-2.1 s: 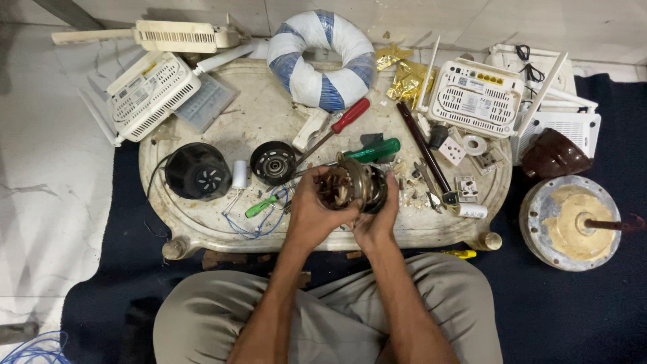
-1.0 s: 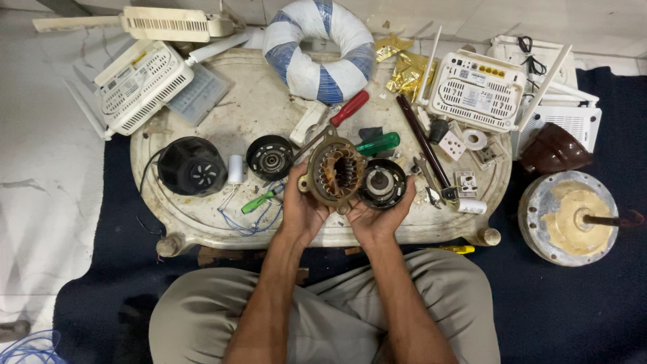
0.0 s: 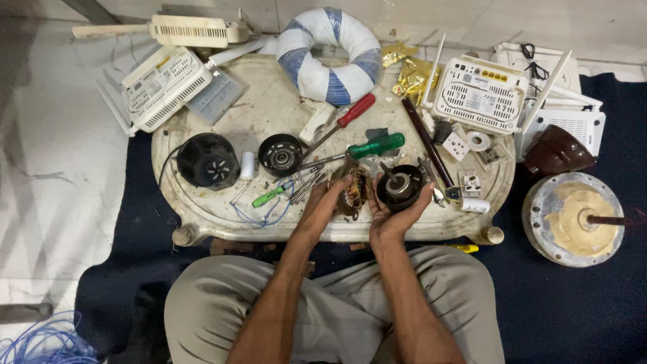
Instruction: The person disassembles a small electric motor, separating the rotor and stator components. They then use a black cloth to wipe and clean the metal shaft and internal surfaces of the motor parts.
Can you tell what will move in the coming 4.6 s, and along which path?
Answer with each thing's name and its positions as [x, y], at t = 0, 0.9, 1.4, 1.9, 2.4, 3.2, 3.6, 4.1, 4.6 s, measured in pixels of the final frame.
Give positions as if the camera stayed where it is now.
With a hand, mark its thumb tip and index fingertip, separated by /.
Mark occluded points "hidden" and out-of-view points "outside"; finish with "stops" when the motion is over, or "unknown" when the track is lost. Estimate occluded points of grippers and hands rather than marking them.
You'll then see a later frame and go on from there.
motor stator with copper windings: [350, 189] [345, 193] [337, 190] [334, 198] stops
metal rotor with shaft: [397, 183] [391, 183] [378, 182] [374, 181] [356, 178] [362, 178] [363, 179] [362, 176] [345, 171]
black motor end cap with bearing: [400, 187] [396, 187] [387, 184] [384, 183] [374, 179] [377, 180] [377, 179] [378, 178] [384, 178]
left hand: [348, 176]/[352, 185] [331, 175]/[320, 175] [332, 169]/[326, 159] [348, 180]/[349, 171] [322, 164]/[326, 170] [338, 173]/[339, 159] [328, 166]/[330, 175] [333, 168]/[334, 168] [304, 159]/[312, 167]
right hand: [434, 188]/[399, 171] [427, 184]/[398, 173] [412, 181]/[391, 168] [407, 180]/[387, 166] [369, 183]/[384, 161] [391, 177]/[384, 163] [396, 177]/[385, 161] [403, 175]/[384, 161] [420, 174]/[379, 159]

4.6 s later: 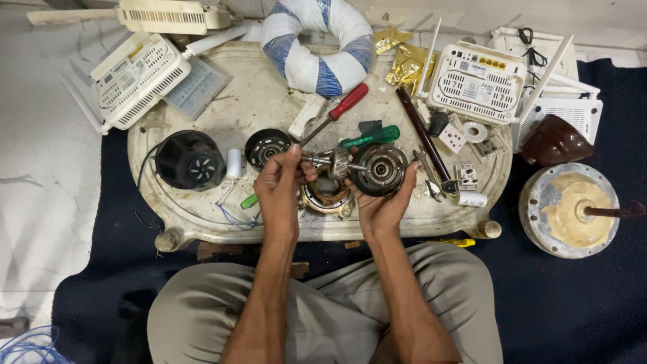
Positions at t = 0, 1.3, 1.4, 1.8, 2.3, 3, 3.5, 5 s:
left hand: [294, 150]/[303, 159] [308, 154]/[316, 160] [311, 155]/[319, 160] [307, 154]/[314, 160] [303, 151]/[309, 151] [295, 151]/[302, 144] [297, 151]/[305, 143] [301, 150]/[308, 141]
right hand: [418, 164]/[374, 148] [403, 171]/[399, 168] [398, 166]/[399, 157] [354, 178]/[356, 161] [349, 175]/[349, 163] [345, 176]/[355, 161] [346, 173]/[371, 152] [320, 191]/[334, 148]

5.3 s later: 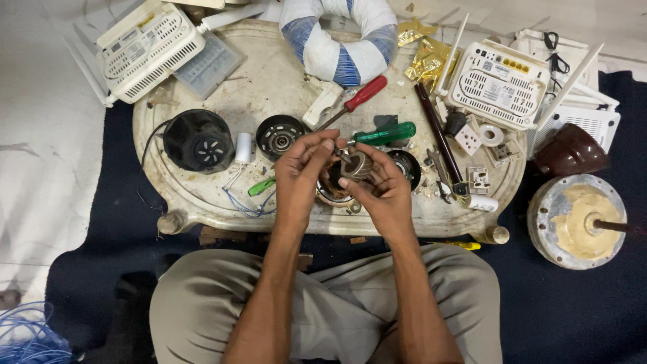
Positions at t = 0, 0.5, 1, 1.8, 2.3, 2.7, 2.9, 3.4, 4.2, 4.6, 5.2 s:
metal rotor with shaft: [355, 166] [367, 158] [362, 163] [271, 193] [155, 268] [145, 308] [140, 296] [269, 235] [429, 160] [403, 159] [401, 165]
black cloth: hidden hidden hidden outside outside outside outside [155, 314] [408, 157] [382, 162] [370, 177]
left hand: [328, 143]/[335, 132] [296, 134]/[319, 123] [284, 132]/[319, 124] [182, 191]/[197, 170] [129, 289]/[128, 279] [141, 320]/[134, 315] [108, 325]/[95, 317] [231, 224]/[238, 198] [417, 164]/[407, 110] [385, 160]/[383, 132] [378, 154]/[380, 140]
right hand: [343, 184]/[357, 146] [364, 170]/[367, 143] [371, 171]/[358, 153] [279, 201]/[263, 182] [155, 271]/[144, 264] [134, 302]/[137, 298] [137, 285]/[130, 281] [314, 188]/[270, 199] [435, 168]/[427, 145] [403, 169]/[397, 147] [395, 168]/[400, 153]

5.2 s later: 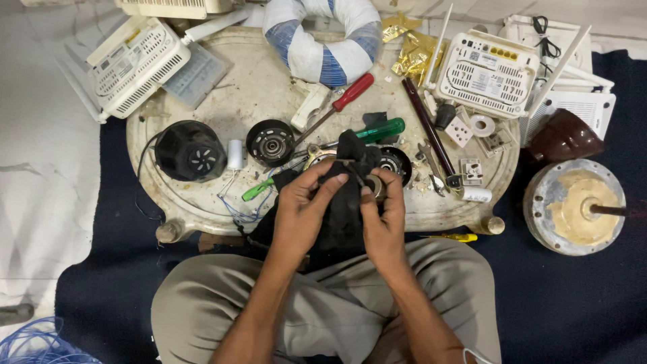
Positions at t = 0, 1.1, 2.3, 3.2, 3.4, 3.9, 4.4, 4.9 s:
metal rotor with shaft: [371, 187] [366, 186] [357, 181] [363, 187] [366, 191] [366, 191] [360, 191] [363, 183]
left hand: [342, 179]/[345, 162] [339, 188]/[342, 166] [330, 179]/[335, 161] [336, 185]/[329, 169] [326, 182]/[321, 168] [340, 194]/[334, 172] [340, 192]/[337, 179] [335, 184]/[337, 171]
right hand: [365, 191]/[370, 174] [352, 196]/[368, 166] [368, 192]/[358, 177] [354, 196]/[359, 173] [354, 199]/[363, 174] [357, 200]/[369, 169] [349, 205]/[364, 166] [351, 198]/[370, 159]

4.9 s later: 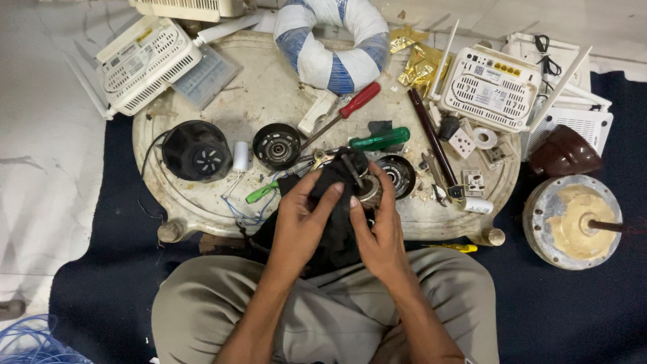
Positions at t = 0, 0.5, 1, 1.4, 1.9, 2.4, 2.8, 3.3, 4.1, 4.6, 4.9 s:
metal rotor with shaft: [367, 189] [359, 195] [348, 194] [355, 198] [364, 187] [372, 189] [376, 187] [377, 185] [375, 187] [371, 190] [381, 196]
black cloth: [330, 210] [327, 210] [322, 210] [326, 212] [329, 213] [332, 206] [338, 214] [340, 205] [345, 205] [343, 206] [342, 213]
left hand: [339, 189]/[342, 176] [342, 183]/[336, 177] [325, 178]/[318, 171] [340, 198]/[332, 191] [326, 178]/[324, 168] [355, 219]/[354, 192] [331, 188]/[328, 177] [352, 219]/[362, 191] [341, 208]/[352, 181] [339, 210]/[350, 186] [337, 204]/[348, 181]
right hand: [354, 203]/[374, 165] [347, 212]/[364, 171] [343, 216]/[355, 170] [346, 214]/[361, 173] [362, 201]/[374, 161] [380, 193]/[370, 159] [397, 190]/[375, 161] [393, 193]/[372, 159] [400, 187]/[375, 167] [398, 186]/[372, 171] [409, 185]/[376, 177]

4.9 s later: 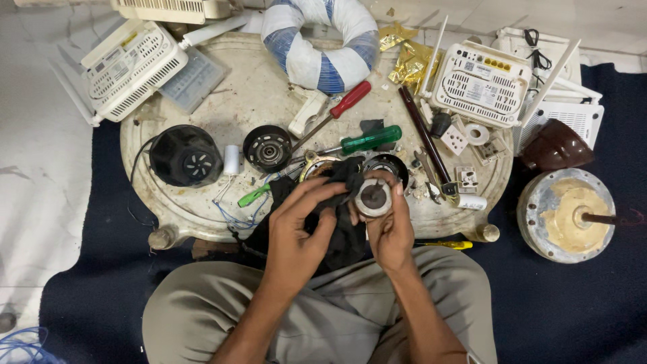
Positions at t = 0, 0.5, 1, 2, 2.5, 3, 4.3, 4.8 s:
metal rotor with shaft: [373, 197] [373, 210] [373, 206] [381, 199] [383, 196] [379, 179] [368, 182] [371, 180]
left hand: [328, 208]/[339, 185] [351, 214]/[351, 196] [353, 214]/[355, 197] [346, 204]/[351, 185] [355, 228]/[368, 198] [351, 216]/[363, 187] [333, 206]/[344, 184] [347, 217]/[353, 196]
right hand: [401, 186]/[367, 179] [399, 189]/[371, 188] [400, 185]/[372, 182] [415, 182]/[382, 179] [413, 185]/[379, 177] [401, 185]/[374, 155] [353, 202]/[389, 175] [359, 207]/[384, 158]

